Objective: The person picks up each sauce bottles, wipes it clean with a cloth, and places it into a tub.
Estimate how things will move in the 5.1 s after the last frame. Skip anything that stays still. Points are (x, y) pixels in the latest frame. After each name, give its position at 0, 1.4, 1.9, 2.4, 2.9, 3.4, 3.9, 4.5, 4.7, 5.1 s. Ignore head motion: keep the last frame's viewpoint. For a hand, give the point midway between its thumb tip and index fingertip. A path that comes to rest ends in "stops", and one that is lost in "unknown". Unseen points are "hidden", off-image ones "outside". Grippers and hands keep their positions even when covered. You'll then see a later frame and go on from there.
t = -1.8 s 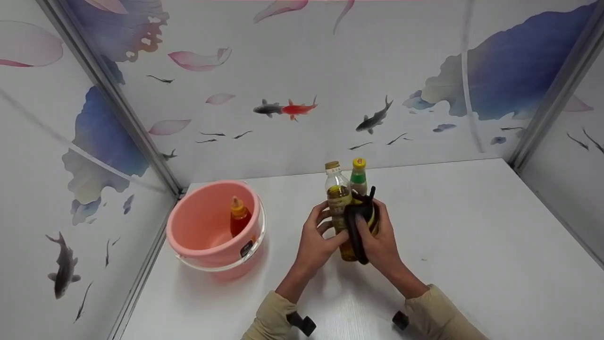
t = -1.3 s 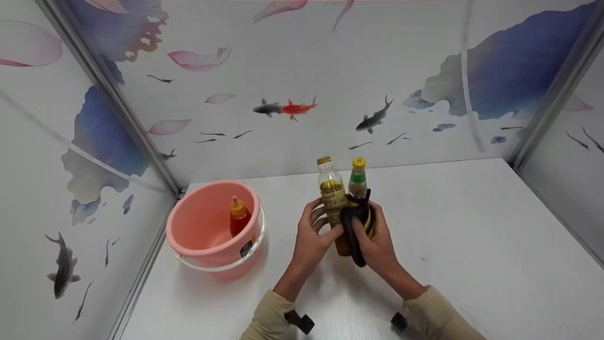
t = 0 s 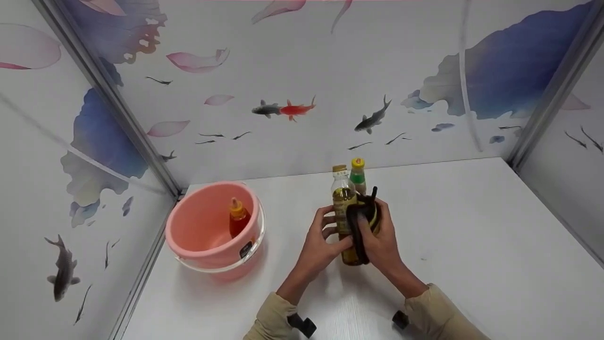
left hand: (351, 220) (346, 215) (342, 213) (346, 216) (352, 220) (355, 222) (347, 216) (341, 212) (342, 214) (345, 216)

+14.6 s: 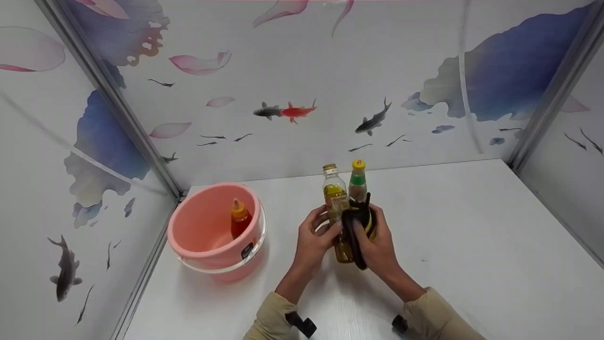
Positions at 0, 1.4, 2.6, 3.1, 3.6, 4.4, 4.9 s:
left hand: (340, 213) (352, 223) (340, 212) (343, 216) (348, 219) (348, 218) (341, 214)

